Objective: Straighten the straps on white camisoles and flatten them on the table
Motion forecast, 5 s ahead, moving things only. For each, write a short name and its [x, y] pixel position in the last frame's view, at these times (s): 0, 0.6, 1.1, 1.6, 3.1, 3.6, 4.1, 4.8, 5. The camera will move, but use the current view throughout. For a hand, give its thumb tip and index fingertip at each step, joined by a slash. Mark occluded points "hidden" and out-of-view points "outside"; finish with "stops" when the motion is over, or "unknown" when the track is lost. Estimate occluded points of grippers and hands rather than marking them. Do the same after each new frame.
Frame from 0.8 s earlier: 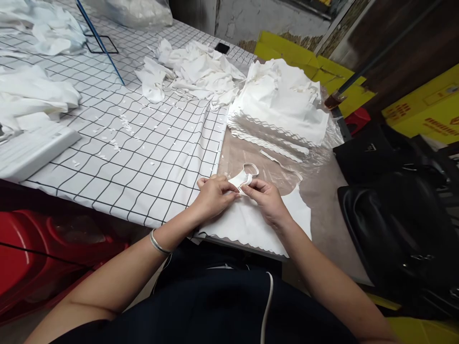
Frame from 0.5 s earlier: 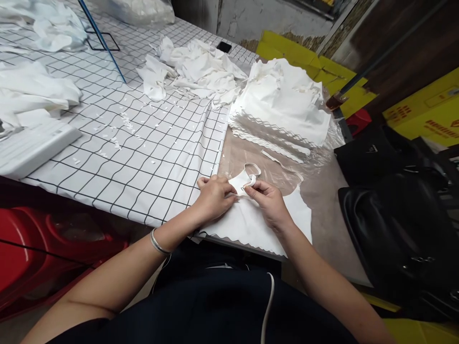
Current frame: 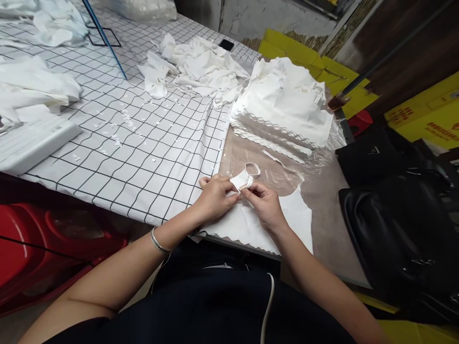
white camisole with scalloped hem: [252, 225] [252, 225] [252, 227] [257, 220] [262, 224] [286, 229] [296, 242] [271, 234] [271, 235]
left hand: [240, 195]/[235, 199] [240, 196]/[238, 198] [240, 195]/[236, 200] [238, 202]/[232, 201] [315, 182]/[319, 188] [397, 149]/[397, 152] [353, 208]/[369, 217] [275, 220]/[270, 215] [274, 220]/[274, 217]
right hand: [240, 190]/[243, 194] [242, 191]/[244, 195] [246, 191]/[246, 196] [249, 154]/[252, 152] [273, 242]/[274, 222] [306, 238]/[295, 228] [365, 233]/[342, 227] [325, 219]/[317, 216] [320, 215]/[312, 215]

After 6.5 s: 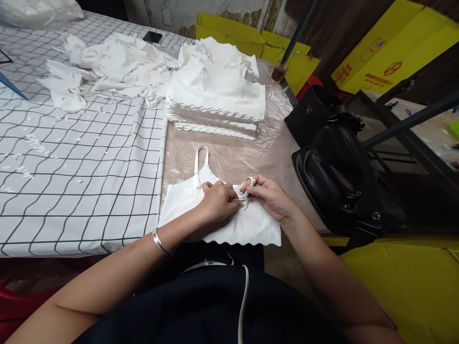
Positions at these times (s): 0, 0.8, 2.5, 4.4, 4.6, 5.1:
white camisole with scalloped hem: [226, 224] [229, 202] outside [219, 94] stops
white camisole with scalloped hem: hidden hidden hidden [109, 112] [130, 164] [139, 168]
left hand: [241, 203]/[235, 209] [178, 205]/[167, 204] outside [132, 148]/[140, 150] [159, 208]/[166, 204] [118, 110]/[102, 116]
right hand: [246, 188]/[248, 187] [277, 207]/[283, 212] [282, 8]/outside [252, 174]/[258, 167] [229, 181]/[234, 173] [148, 153]/[152, 154]

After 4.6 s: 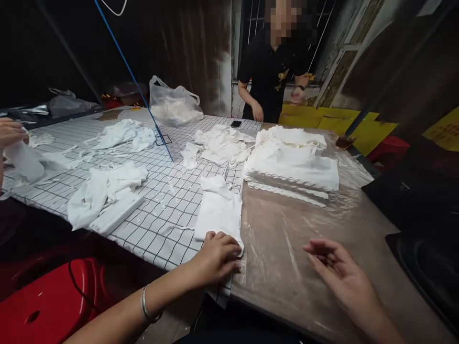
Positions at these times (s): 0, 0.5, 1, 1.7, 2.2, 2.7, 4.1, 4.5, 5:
white camisole with scalloped hem: [219, 212] [219, 214] [265, 196] [337, 170] [362, 162] [301, 275] [303, 280] [304, 280] [292, 286]
left hand: [232, 259]/[237, 256] [219, 173]/[210, 176] [266, 213]/[257, 204] [278, 143]/[264, 137] [266, 185]/[266, 194] [239, 291]/[251, 291] [284, 312]/[278, 264] [285, 273]/[284, 273] [265, 247]/[263, 252]
right hand: [309, 255]/[311, 245] [242, 212]/[242, 212] [275, 154]/[287, 163] outside outside [402, 340]/[391, 337] [273, 172]/[271, 173] [302, 170]/[300, 177] [274, 247]/[282, 256]

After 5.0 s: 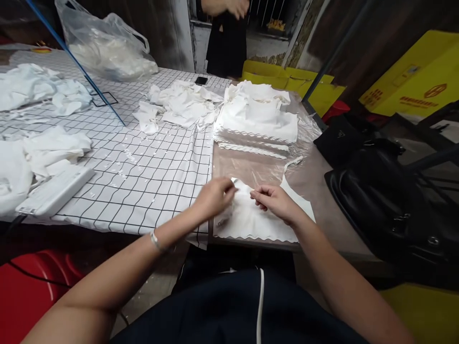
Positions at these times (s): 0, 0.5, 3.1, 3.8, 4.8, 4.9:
white camisole with scalloped hem: [258, 218] [252, 217] [260, 206] [259, 204] [255, 209] [255, 210]
left hand: [236, 194]/[235, 199] [218, 196]/[223, 199] [257, 186]/[254, 181] [239, 189]/[238, 189] [241, 189]/[235, 194] [240, 189]/[236, 193]
right hand: [244, 193]/[251, 199] [221, 179]/[226, 181] [267, 147]/[268, 146] [254, 151]/[261, 147] [238, 188]/[244, 180] [239, 188]/[245, 180]

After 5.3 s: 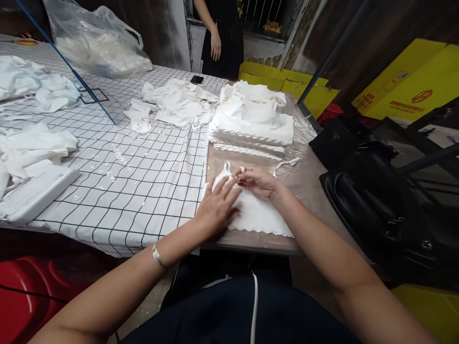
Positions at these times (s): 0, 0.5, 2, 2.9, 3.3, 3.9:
white camisole with scalloped hem: [252, 212] [246, 207] [243, 215] [252, 209] [251, 210] [247, 215]
left hand: [237, 211]/[240, 194] [243, 246]/[247, 218] [300, 268]/[300, 234] [301, 205]/[311, 209] [302, 190]/[310, 191] [268, 209]/[265, 206]
right hand: [237, 177]/[237, 172] [216, 153]/[222, 151] [277, 160]/[282, 161] [327, 225]/[323, 211] [304, 218]/[298, 219] [300, 182]/[302, 184]

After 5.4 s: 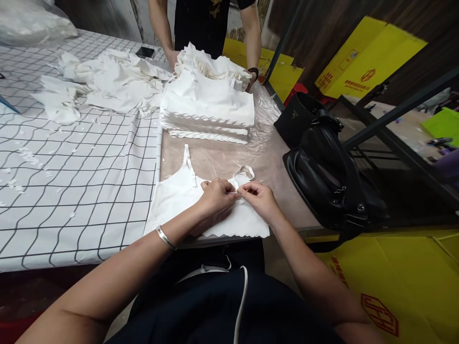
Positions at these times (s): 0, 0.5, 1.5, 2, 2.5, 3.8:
white camisole with scalloped hem: [212, 210] [210, 211] [209, 208] [211, 208] [211, 203] [223, 32]
left hand: [238, 194]/[234, 198] [237, 193]/[233, 197] [246, 260]/[256, 230] [246, 261]/[256, 230] [216, 223]/[218, 209] unknown
right hand: [236, 189]/[238, 192] [235, 188]/[240, 191] [236, 147]/[238, 149] [244, 144]/[246, 148] [249, 157]/[261, 156] [297, 32]/[308, 26]

